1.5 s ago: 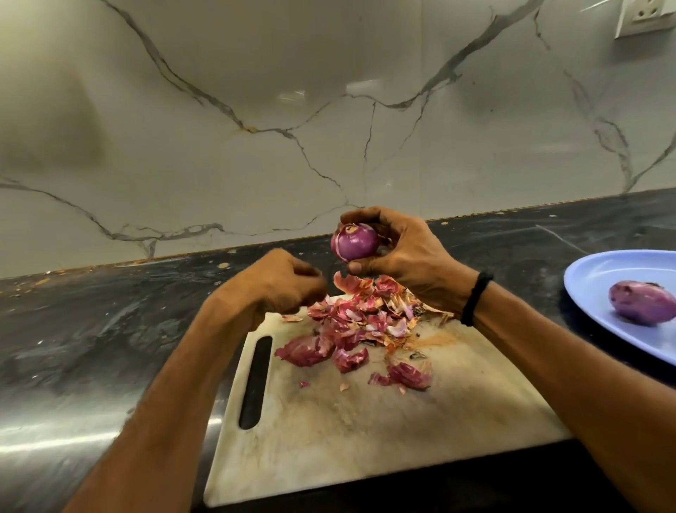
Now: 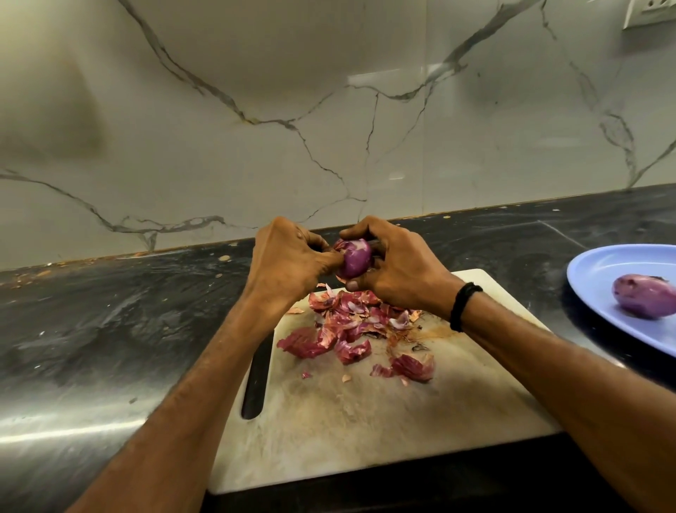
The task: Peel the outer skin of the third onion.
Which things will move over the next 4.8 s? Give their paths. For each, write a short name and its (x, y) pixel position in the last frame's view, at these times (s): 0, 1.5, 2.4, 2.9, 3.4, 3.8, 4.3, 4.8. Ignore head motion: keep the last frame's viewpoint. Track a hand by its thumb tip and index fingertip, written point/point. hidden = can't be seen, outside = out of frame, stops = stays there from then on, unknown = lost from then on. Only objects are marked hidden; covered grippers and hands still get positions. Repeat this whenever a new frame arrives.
red onion: (354, 257) (363, 237) (358, 234) (382, 220) (363, 231) (364, 234) (360, 238) (369, 232)
left hand: (343, 255)/(333, 256) (344, 231)/(346, 231) (335, 242)/(333, 242) (346, 259)/(346, 255) (339, 249)/(342, 250) (348, 234)/(349, 225) (356, 241)/(346, 226) (317, 220)/(323, 246)
right hand: (344, 285)/(346, 235) (348, 265)/(363, 214) (346, 258)/(364, 218) (385, 218)/(370, 222) (374, 237)/(360, 226) (361, 221)/(349, 228) (356, 238)/(350, 233) (376, 211)/(360, 225)

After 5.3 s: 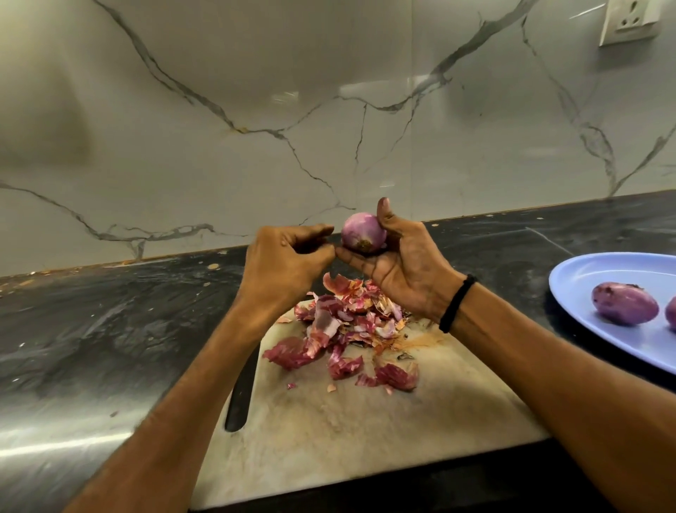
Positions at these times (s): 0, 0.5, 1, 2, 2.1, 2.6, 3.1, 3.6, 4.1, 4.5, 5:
red onion: (363, 233) (355, 239) (349, 241) (338, 240) (336, 241) (334, 241) (342, 258) (316, 221) (331, 227) (344, 233) (334, 245)
left hand: (333, 244)/(328, 224) (338, 240)/(333, 226) (297, 251)/(303, 233) (350, 268)/(330, 220) (358, 270)/(326, 216) (346, 247)/(345, 225) (336, 245)/(349, 251) (338, 236)/(313, 200) (351, 252)/(302, 178) (331, 232)/(328, 210) (316, 223)/(314, 221)
right hand: (377, 202)/(356, 222) (369, 205)/(341, 230) (348, 246)/(346, 221) (353, 229)/(353, 225) (350, 230)/(349, 227) (357, 233)/(348, 242) (359, 241)/(349, 243) (379, 223)/(371, 214) (358, 209)/(338, 230) (361, 217)/(346, 220) (349, 228)/(338, 235)

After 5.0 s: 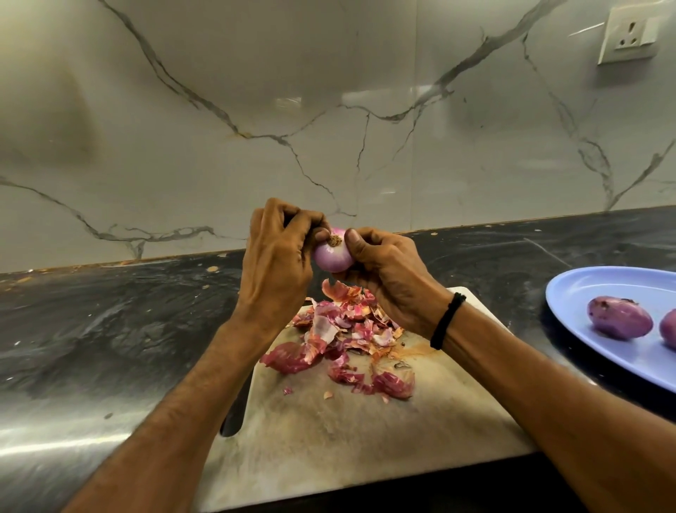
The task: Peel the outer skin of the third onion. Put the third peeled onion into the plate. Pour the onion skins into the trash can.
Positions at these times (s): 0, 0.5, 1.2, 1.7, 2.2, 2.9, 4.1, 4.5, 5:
red onion: (334, 252) (339, 250) (346, 249) (361, 258) (451, 282) outside outside stops
white cutting board: (358, 389) (358, 389) (358, 389) (358, 389) (358, 389) (358, 389) (358, 389) (365, 382) (370, 374)
left hand: (317, 230)/(315, 227) (306, 231)/(317, 244) (331, 243)/(317, 248) (323, 245)/(319, 250) (334, 241)/(332, 243) (549, 290)/(547, 296) (414, 312)/(396, 282) (274, 327)/(268, 332) (246, 333)/(227, 352)
right hand: (349, 236)/(339, 242) (352, 238)/(345, 235) (362, 235)/(351, 238) (381, 244)/(368, 254) (493, 282)/(467, 282) outside (640, 371)/(632, 363) (488, 362)/(508, 347) (482, 342)/(517, 333)

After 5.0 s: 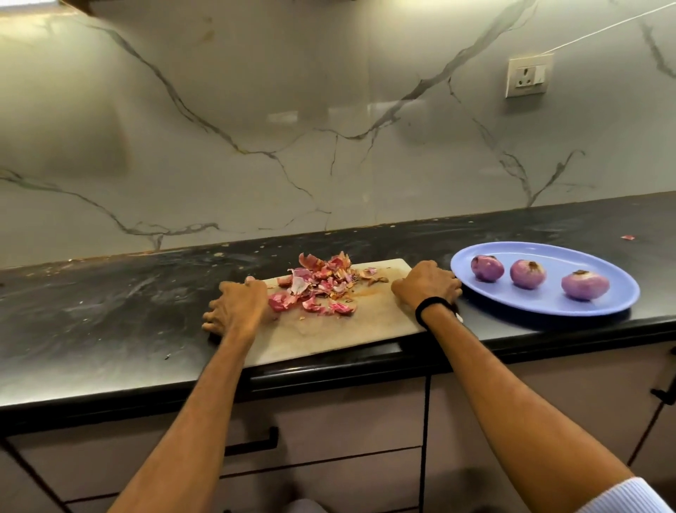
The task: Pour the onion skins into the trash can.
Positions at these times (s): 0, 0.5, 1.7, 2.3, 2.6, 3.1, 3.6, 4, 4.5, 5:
white cutting board: (330, 310) (326, 275) (310, 224) (314, 224) (308, 224) (304, 225) (305, 227) (305, 186) (301, 213) (297, 208)
pile of onion skins: (320, 285) (313, 248) (305, 313) stops
left hand: (247, 281)/(234, 297) (225, 257)/(231, 255) (214, 229)/(222, 232) (221, 229)/(224, 231) (215, 229)/(219, 232) (213, 230)/(218, 234) (246, 248)/(224, 244) (248, 202)/(218, 195) (249, 232)/(227, 228) (249, 224)/(229, 223)
right hand: (399, 284)/(424, 280) (404, 245)/(413, 247) (393, 205)/(405, 204) (400, 207)/(412, 205) (394, 206)/(407, 205) (384, 216)/(388, 191) (371, 214)/(401, 213) (364, 178)/(383, 176) (356, 212)/(382, 215) (288, 259)/(290, 254)

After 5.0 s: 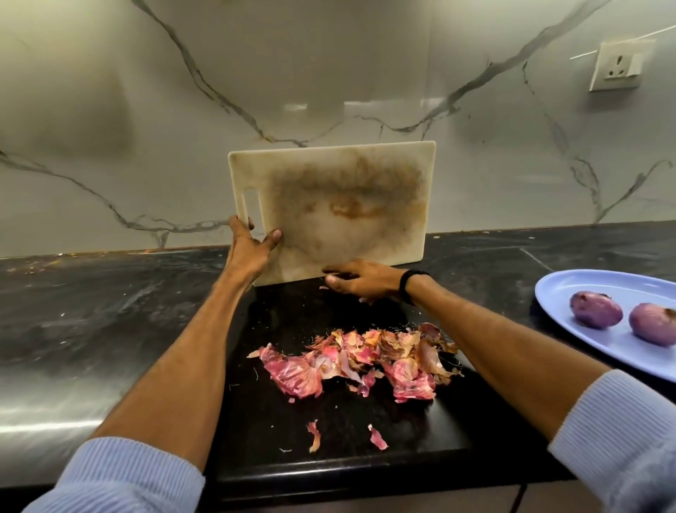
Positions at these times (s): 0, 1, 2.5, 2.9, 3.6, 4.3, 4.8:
white cutting board: (336, 212) (330, 242) (355, 271) stops
pile of onion skins: (357, 363) (357, 363) (357, 363) (354, 359) (382, 362) (354, 376) (354, 391)
left hand: (276, 228)/(251, 226) (292, 264)/(281, 257) (300, 276)/(255, 263) (229, 275)/(265, 303) (339, 273)/(368, 312) (304, 298)/(298, 313) (325, 271)/(376, 320)
right hand: (325, 278)/(324, 268) (374, 259)/(358, 291) (437, 271)/(445, 300) (410, 284)/(396, 300) (406, 286)/(387, 324) (375, 288)/(362, 308) (370, 280)/(336, 302)

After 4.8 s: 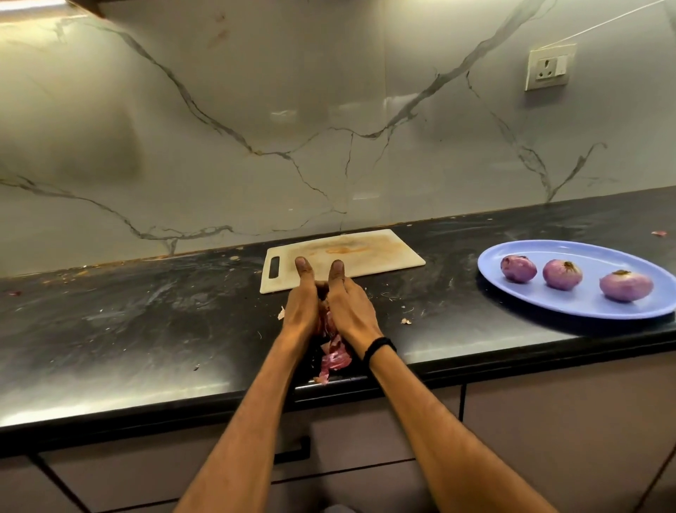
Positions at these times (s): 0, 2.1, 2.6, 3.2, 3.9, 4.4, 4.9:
pile of onion skins: (330, 335) outside outside hidden hidden hidden hidden
small onion skin scraps: hidden hidden (324, 323) (324, 323) (324, 323) (320, 320) (327, 337)
right hand: (334, 255)/(317, 278) outside outside (236, 433)/(233, 419) (360, 287)/(386, 287) (312, 288)/(321, 309) (342, 279)/(341, 313)

